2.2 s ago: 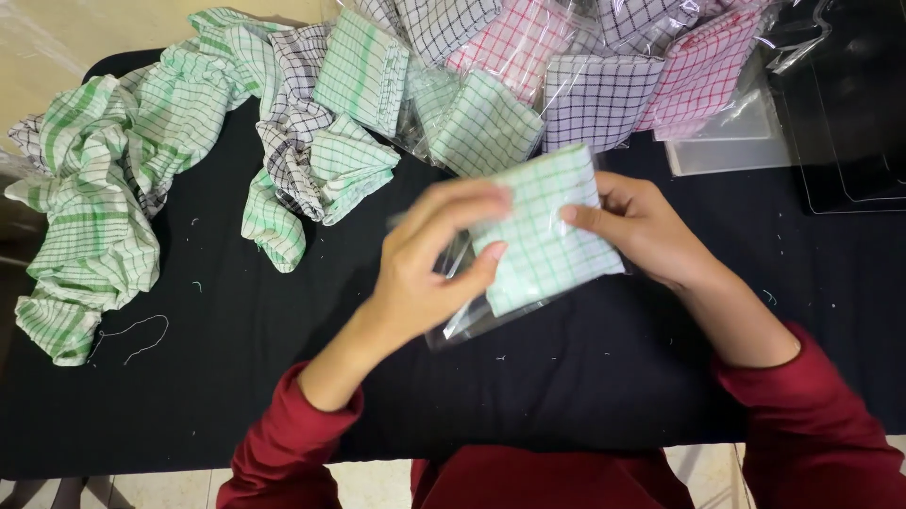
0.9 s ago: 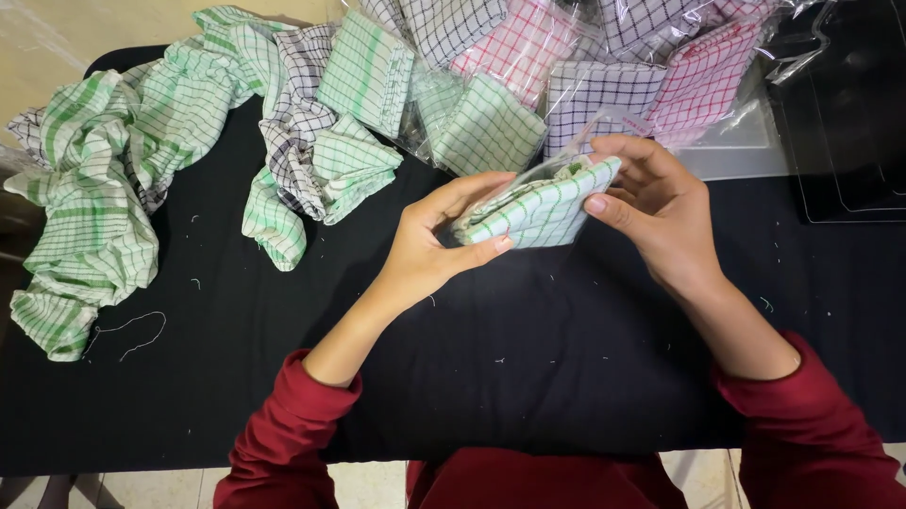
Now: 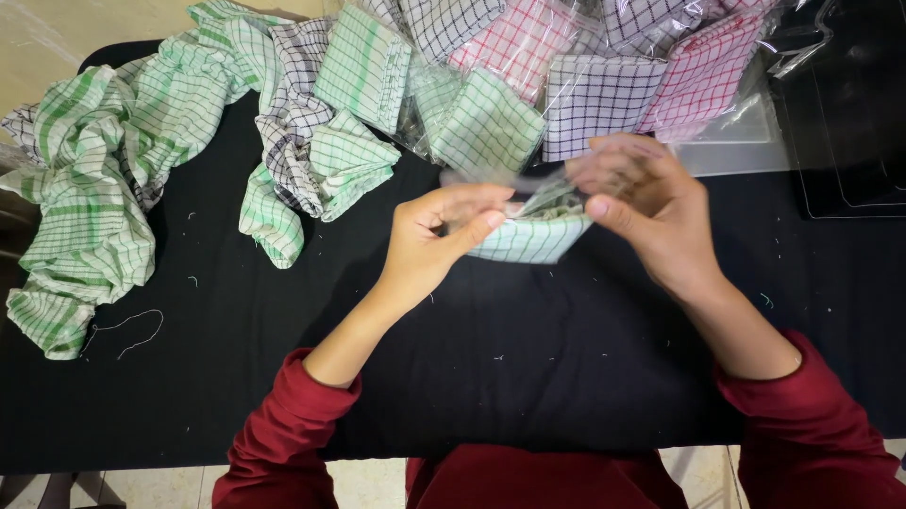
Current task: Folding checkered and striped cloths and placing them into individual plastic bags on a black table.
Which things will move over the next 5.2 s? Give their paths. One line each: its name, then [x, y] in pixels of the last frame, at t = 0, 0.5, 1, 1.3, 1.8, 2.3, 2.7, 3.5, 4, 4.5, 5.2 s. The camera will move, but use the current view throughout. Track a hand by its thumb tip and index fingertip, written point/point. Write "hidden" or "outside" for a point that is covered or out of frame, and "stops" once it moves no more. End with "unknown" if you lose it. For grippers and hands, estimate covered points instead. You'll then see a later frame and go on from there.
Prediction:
folded green checkered cloth: [532, 236] [509, 244] [545, 305] [545, 305] [561, 299] [689, 146] outside hidden hidden hidden hidden
clear plastic bag: [535, 212] [509, 216] [531, 265] [531, 265] [543, 270] [694, 121] outside hidden hidden hidden hidden
white checkered cloth with green stripes: [82, 226] [82, 226] [82, 226] [82, 226] [82, 226] [82, 226] [82, 226] [82, 226] [93, 221] [140, 192] [485, 269]
left hand: [503, 218]/[507, 187] [487, 197]/[486, 168] [476, 200]/[420, 137] [532, 288]/[523, 224] [542, 300]/[526, 240] [563, 318]/[545, 245] [562, 326]/[550, 261] [224, 120]/[222, 123] [107, 216]/[117, 214] [136, 93]/[143, 81] [514, 246]/[520, 210]
right hand: [581, 198]/[595, 138] [556, 206]/[543, 196] [566, 212]/[583, 183] [546, 276]/[532, 231] [573, 262]/[579, 235] [783, 94]/[802, 80] outside [529, 300]/[520, 265] [534, 300]/[518, 262] [533, 304]/[519, 260] [642, 213]/[642, 192]

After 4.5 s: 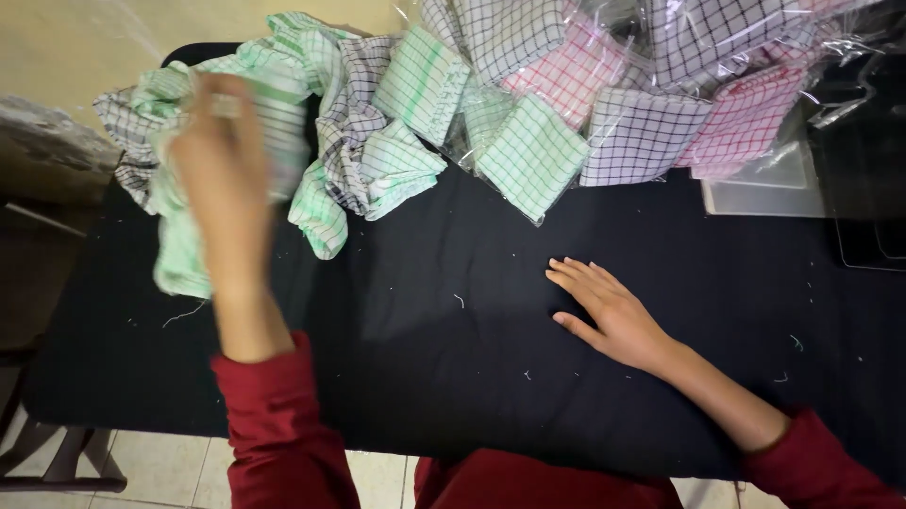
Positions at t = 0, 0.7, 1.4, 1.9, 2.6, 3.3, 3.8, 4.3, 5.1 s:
white checkered cloth with green stripes: [226, 170] [513, 280] [586, 298] [618, 311] [643, 304] [567, 334] [574, 334] [575, 330] [602, 282]
left hand: [235, 84]/[237, 75] [544, 260]/[554, 226] [523, 274]/[535, 251] [537, 312]/[530, 264] [419, 192]/[421, 169] [545, 366]/[558, 303] [448, 206]/[455, 195] [506, 217]/[495, 229] [459, 127]/[459, 122]
right hand: [557, 318]/[546, 274] [672, 241]/[673, 221] [690, 260]/[721, 205] [799, 259]/[797, 248] unknown

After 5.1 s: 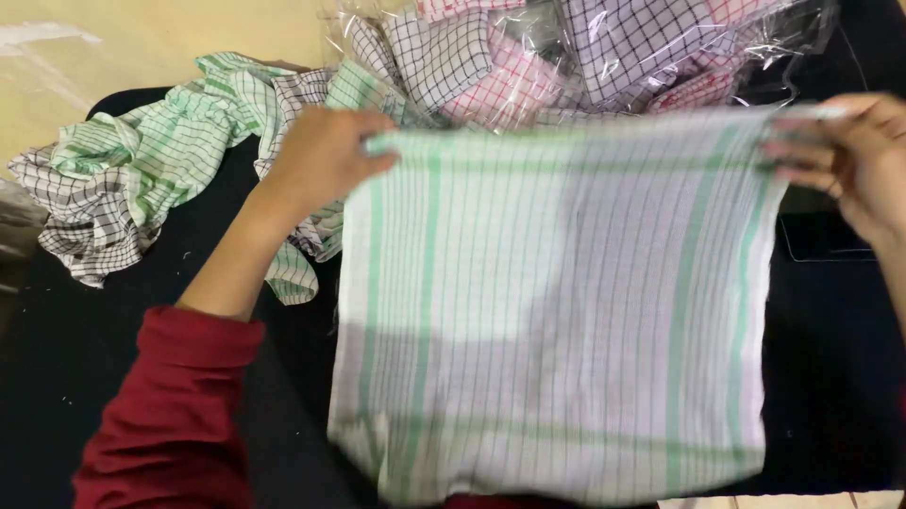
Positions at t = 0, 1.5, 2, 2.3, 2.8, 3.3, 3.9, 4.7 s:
white checkered cloth with green stripes: [559, 304] [556, 282] [549, 288] [550, 288] [550, 301] [552, 299] [550, 295] [548, 292]
left hand: [396, 162]/[396, 157] [382, 380]/[396, 367] [421, 296]/[437, 286] [407, 310]/[417, 305] [383, 365]/[393, 362] [386, 288]/[385, 265] [384, 220]/[376, 220] [369, 364]/[392, 356]
right hand: [826, 122]/[819, 114] [741, 335]/[751, 320] [727, 318]/[716, 302] [744, 310]/[735, 298] [772, 351]/[736, 348] [757, 297]/[739, 278] [716, 225]/[723, 215] [730, 383]/[693, 347]

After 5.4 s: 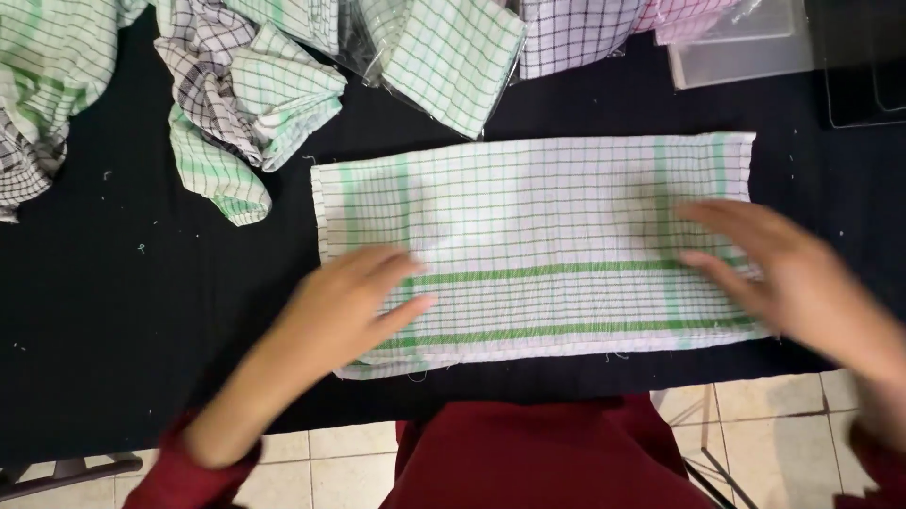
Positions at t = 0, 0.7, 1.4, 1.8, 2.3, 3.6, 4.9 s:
white checkered cloth with green stripes: [538, 252] [547, 257] [543, 253] [540, 252] [535, 207] [542, 237] [503, 246]
left hand: [435, 313]/[428, 279] [399, 255]/[364, 180] [343, 354]/[358, 345] [330, 344]/[345, 336] [339, 213]/[307, 177] [462, 252]/[481, 216] [303, 256]/[273, 215]
right hand: [687, 282]/[674, 221] [689, 229]/[700, 161] [754, 344]/[723, 301] [780, 307]/[767, 299] [735, 192]/[755, 160] [632, 237]/[607, 195] [584, 242]/[580, 191]

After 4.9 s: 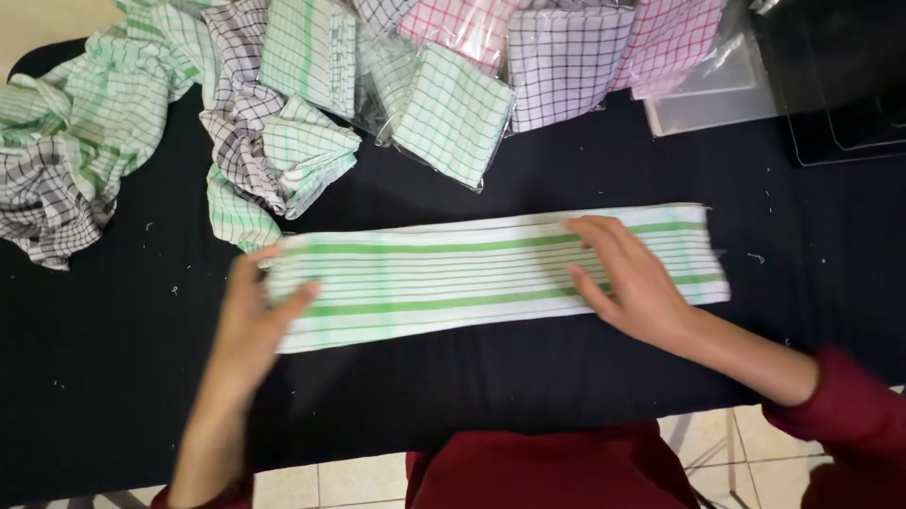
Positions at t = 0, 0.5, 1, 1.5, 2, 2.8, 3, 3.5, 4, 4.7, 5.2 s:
white checkered cloth with green stripes: [498, 274] [542, 262] [573, 258] [573, 258] [562, 258] [561, 261] [558, 261] [482, 266] [520, 267] stops
left hand: [316, 288]/[289, 252] [538, 285]/[525, 204] [549, 257]/[559, 216] [545, 266]/[546, 228] [531, 275]/[532, 223] [490, 272]/[445, 206] [485, 279]/[446, 205] [417, 264]/[391, 170] [583, 286]/[587, 209] [576, 313]/[584, 250] [574, 304]/[578, 244]
right hand: [572, 268]/[566, 222] [586, 250]/[559, 232] [636, 245]/[629, 192] [645, 229]/[660, 176] [576, 252]/[574, 208] [574, 256]/[578, 209] [573, 256]/[576, 205] [587, 247]/[582, 201] [587, 249]/[585, 210] [648, 225]/[635, 221] [634, 374]/[631, 376]

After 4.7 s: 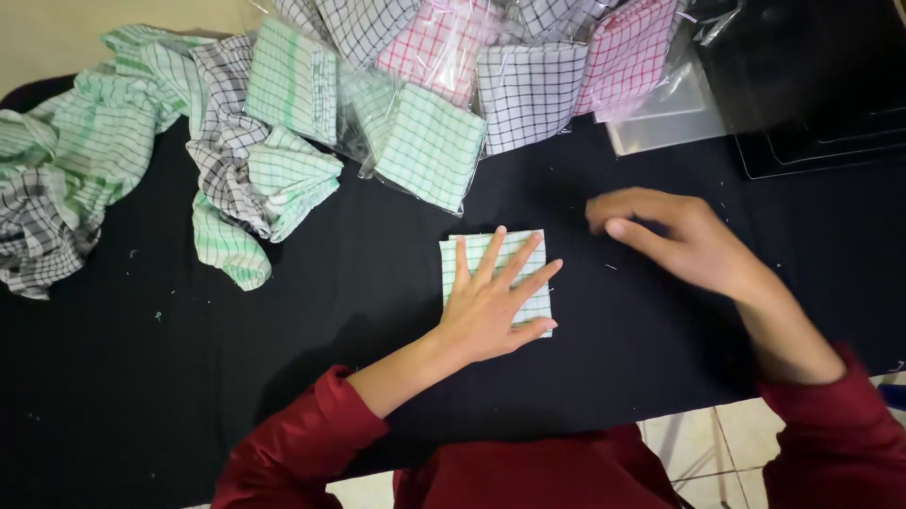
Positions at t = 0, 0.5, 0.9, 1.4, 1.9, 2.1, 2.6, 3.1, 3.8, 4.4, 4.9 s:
white checkered cloth with green stripes: [495, 283] [495, 283] [495, 283] [495, 283] [495, 283] [495, 283] [495, 283] [495, 283] [495, 283] [496, 290] [515, 274]
clear plastic bag: hidden hidden hidden [662, 109] [660, 110] [658, 110] [642, 133] [562, 219] [527, 311] [441, 331] [510, 303]
left hand: [555, 323]/[560, 263] [553, 314]/[554, 257] [552, 312]/[555, 255] [555, 316]/[554, 248] [554, 314]/[555, 248] [554, 314]/[554, 250] [554, 315]/[553, 251] [471, 212]/[493, 206] [487, 273]/[488, 242] [455, 323]/[477, 326] [448, 288]/[482, 246]
right hand: [612, 237]/[602, 234] [596, 371]/[598, 375] [581, 239]/[584, 265] [640, 141]/[647, 110] [628, 144]/[642, 119] [636, 138]/[647, 125] [627, 183]/[629, 171] [544, 312]/[522, 305] [517, 304]/[504, 300] [520, 290]/[523, 262] [523, 268]/[514, 249]

